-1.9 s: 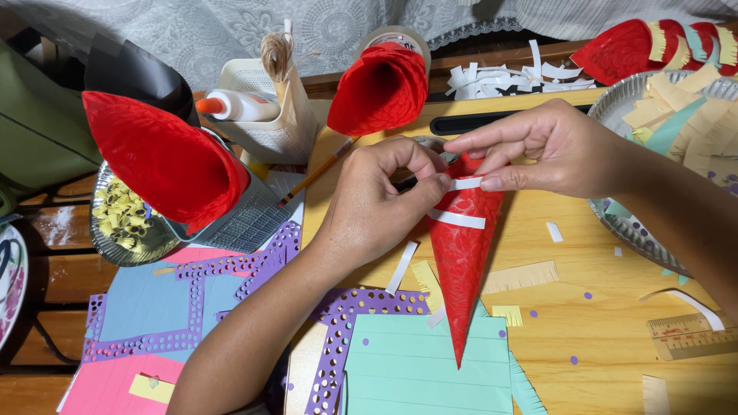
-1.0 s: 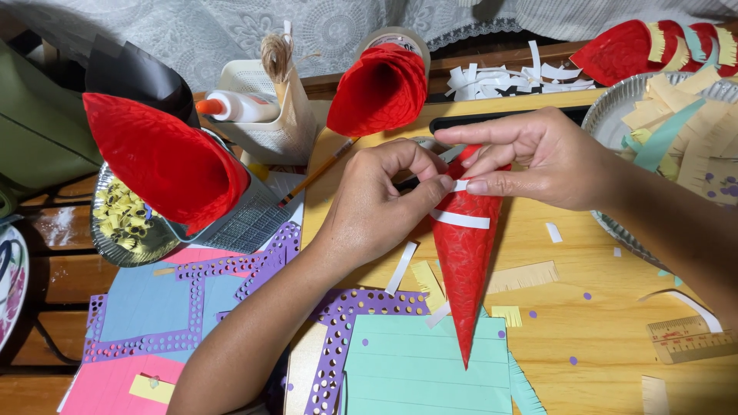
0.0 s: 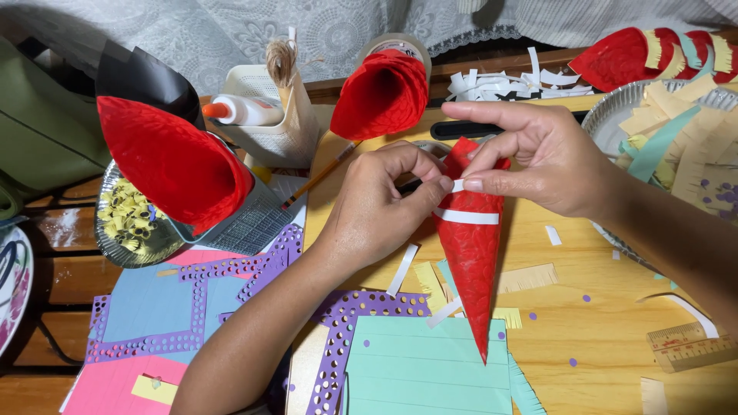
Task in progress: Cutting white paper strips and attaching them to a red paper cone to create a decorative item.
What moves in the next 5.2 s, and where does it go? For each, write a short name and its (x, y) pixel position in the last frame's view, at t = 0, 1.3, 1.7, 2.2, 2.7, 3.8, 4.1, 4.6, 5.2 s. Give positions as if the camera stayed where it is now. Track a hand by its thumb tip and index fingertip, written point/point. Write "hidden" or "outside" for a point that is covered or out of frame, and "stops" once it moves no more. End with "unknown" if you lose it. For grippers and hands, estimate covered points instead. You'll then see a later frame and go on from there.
red paper cone with white strips: (472, 237) (507, 189) (491, 188) (488, 159) (488, 135) (483, 146) (483, 147) (483, 148) (484, 166)
black-handled scissors: (415, 184) (422, 178) (421, 174) (411, 182) (439, 141) (466, 152) (466, 153) (467, 155) (433, 123)
left hand: (444, 182)/(438, 192) (403, 198)/(400, 162) (405, 198)/(389, 172) (386, 208)/(381, 186) (410, 190)/(411, 139) (435, 193)/(436, 153) (437, 196)/(437, 150) (437, 197)/(441, 151) (415, 174)/(413, 147)
right hand: (468, 185)/(447, 109) (525, 116)/(512, 84) (515, 137)/(504, 99) (525, 109)/(520, 54) (533, 91)/(536, 33) (512, 110)/(533, 34) (509, 109)/(538, 32) (515, 107)/(543, 30) (520, 107)/(522, 39)

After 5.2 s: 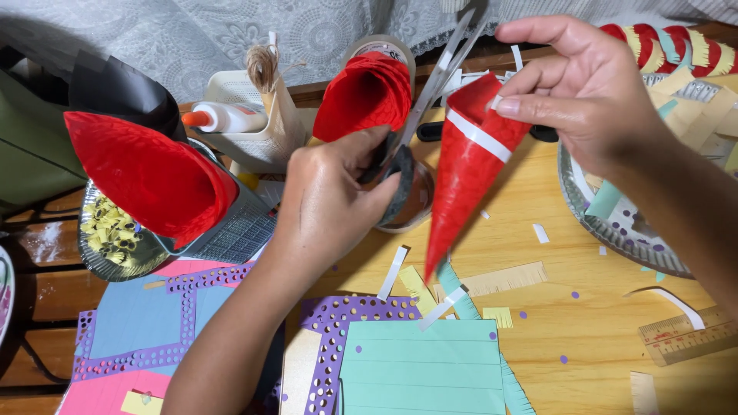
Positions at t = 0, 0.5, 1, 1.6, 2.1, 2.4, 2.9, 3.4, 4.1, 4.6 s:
red paper cone with white strips: (469, 165) (502, 197) (485, 223) (489, 213) (491, 227) (484, 223) (502, 229) (492, 242) (491, 236) (480, 247)
black-handled scissors: (413, 124) (396, 186) (344, 198) stops
left hand: (400, 175)/(397, 148) (376, 214)/(358, 191) (456, 180)/(458, 168) (474, 150)/(471, 161) (477, 158)/(468, 174) (477, 154)/(471, 172) (466, 144)/(466, 119) (482, 169)/(479, 181) (473, 163)/(465, 175) (480, 173)/(472, 186)
right hand: (502, 105)/(502, 36) (515, 147)/(486, 99) (482, 173)/(447, 94) (488, 162)/(464, 72) (483, 165)/(465, 61) (510, 167)/(471, 55) (535, 163)/(489, 42) (520, 171)/(474, 59) (539, 154)/(492, 39) (501, 176)/(450, 79)

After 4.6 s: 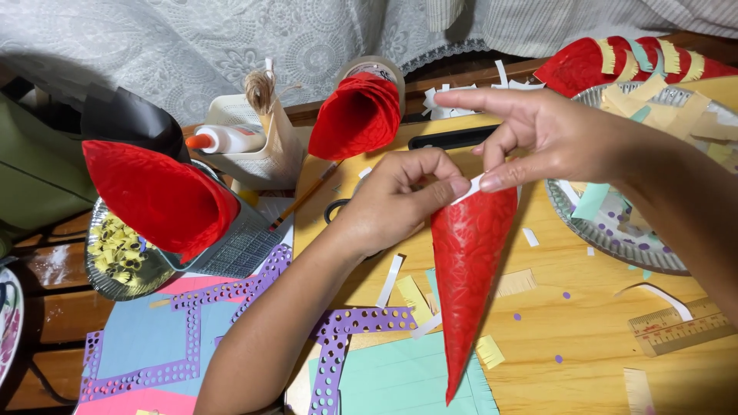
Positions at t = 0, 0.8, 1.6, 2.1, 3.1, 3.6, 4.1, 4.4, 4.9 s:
red paper cone with white strips: (470, 254) (472, 258) (466, 241) (482, 252) (499, 234) (489, 239) (486, 228) stops
left hand: (466, 184)/(460, 196) (458, 174)/(451, 188) (443, 149)/(437, 165) (468, 174)/(466, 173) (470, 190)/(465, 193) (474, 202)/(464, 201) (467, 189)/(455, 200) (474, 195)/(467, 199) (468, 188)/(456, 199)
right hand: (486, 186)/(435, 98) (482, 177)/(442, 92) (471, 184)/(435, 96) (480, 201)/(437, 102) (478, 195)/(436, 98) (478, 207)/(431, 103) (489, 182)/(442, 89) (478, 197)/(433, 95) (502, 202)/(443, 100)

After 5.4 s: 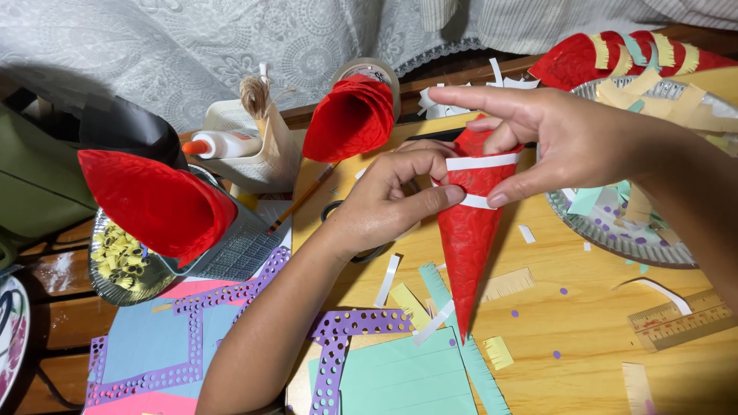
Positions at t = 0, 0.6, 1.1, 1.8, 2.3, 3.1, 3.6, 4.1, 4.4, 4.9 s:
red paper cone with white strips: (470, 219) (465, 214) (463, 217) (465, 214) (466, 206) (467, 198) (482, 176) (467, 198) (466, 200) (464, 190)
teal fringed paper strip: (464, 339) (464, 339) (464, 339) (464, 339) (464, 339) (464, 339) (464, 339) (464, 339) (469, 357) (489, 310)
short white paper strip: (435, 323) (435, 323) (435, 323) (435, 323) (435, 323) (435, 323) (435, 323) (435, 323) (435, 323) (441, 304)
yellow fringed paper strip: (409, 307) (409, 307) (409, 307) (409, 307) (409, 307) (409, 307) (409, 307) (409, 307) (418, 314) (424, 331)
small yellow fringed paper piece: (498, 353) (498, 353) (498, 353) (498, 353) (498, 353) (498, 353) (498, 353) (498, 353) (498, 353) (515, 302)
left hand: (463, 194)/(443, 201) (456, 180)/(448, 185) (447, 163)/(443, 177) (457, 179)/(453, 142) (453, 179)/(443, 132) (452, 172)/(444, 132) (473, 155)/(462, 115) (458, 181)/(454, 142) (453, 188)/(448, 152) (445, 188)/(444, 148)
right hand: (494, 202)/(438, 95) (489, 210)/(427, 118) (496, 209)/(434, 117) (492, 202)/(435, 101) (520, 150)/(467, 63) (575, 100)/(552, 75) (472, 213)/(466, 210) (452, 279)/(413, 282) (444, 285)/(448, 288) (452, 295)/(424, 269)

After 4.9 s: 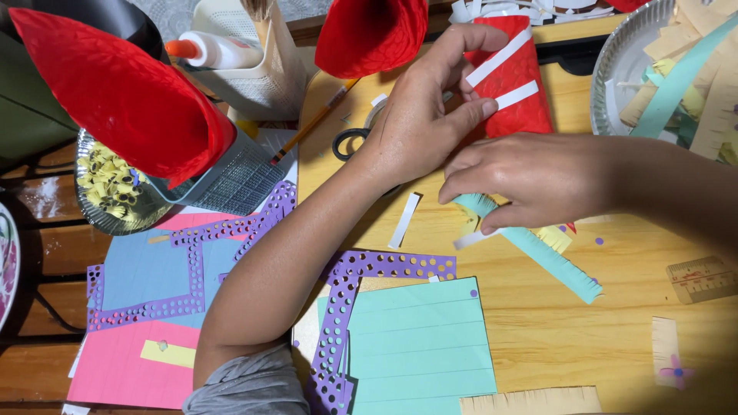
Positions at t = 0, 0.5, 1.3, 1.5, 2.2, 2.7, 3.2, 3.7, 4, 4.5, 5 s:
red paper cone with white strips: (515, 106) (516, 144) (486, 140) (483, 155) (494, 147) (494, 135) (487, 119) (488, 152) (487, 161) (498, 154) (500, 126)
teal fringed paper strip: (530, 244) (575, 172) (603, 107) (630, 68) (578, 163) (572, 161) stops
short white paper strip: (475, 236) (491, 337) stops
yellow fringed paper strip: (459, 269) (477, 300) stops
left hand: (491, 105)/(501, 48) (495, 97)/(510, 36) (471, 91)/(497, 17) (485, 100)/(507, 31) (504, 95)/(504, 39) (493, 77)/(499, 80) (496, 61)/(492, 77) (507, 77)/(504, 96) (509, 88)/(507, 92) (517, 82)/(503, 96) (499, 72)/(496, 81)
right hand: (479, 231)/(448, 203) (563, 171)/(516, 107) (569, 91)/(525, 25) (583, 49)/outside (523, 88)/(505, 72) (520, 71)/(517, 65) (509, 58)/(516, 61) (519, 79)/(528, 85) (517, 89)/(529, 89) (518, 62)/(528, 84) (515, 62)/(521, 68)

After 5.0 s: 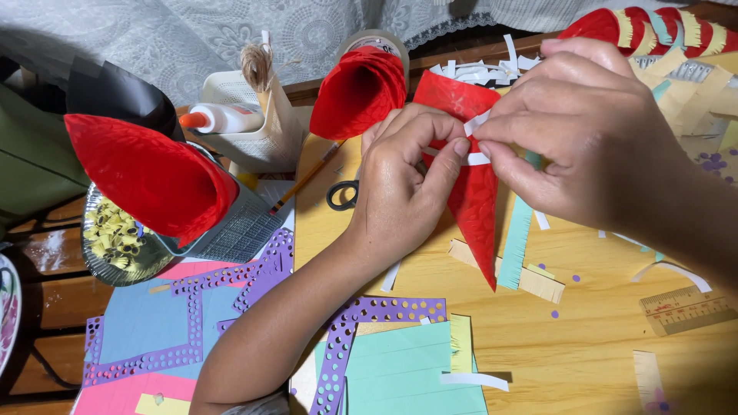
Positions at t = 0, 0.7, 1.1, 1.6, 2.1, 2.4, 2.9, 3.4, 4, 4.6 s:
red paper cone with white strips: (470, 184) (472, 200) (475, 203) (475, 207) (475, 216) (474, 219) (484, 211) (473, 214) (473, 209) (476, 196)
left hand: (464, 142)/(463, 149) (469, 149)/(464, 161) (470, 152)/(468, 164) (469, 156)/(467, 169) (475, 161)/(473, 174) (476, 165)/(471, 178) (483, 157)/(483, 164) (458, 167)/(463, 171) (469, 155)/(466, 167) (454, 131)/(454, 151)
right hand: (479, 132)/(484, 137) (481, 136)/(487, 145) (486, 146)/(490, 151) (487, 150)/(484, 152) (493, 164)/(491, 156) (491, 164)/(497, 153) (504, 161)/(485, 143) (480, 167)/(487, 175) (480, 158)/(490, 173) (510, 147)/(512, 155)

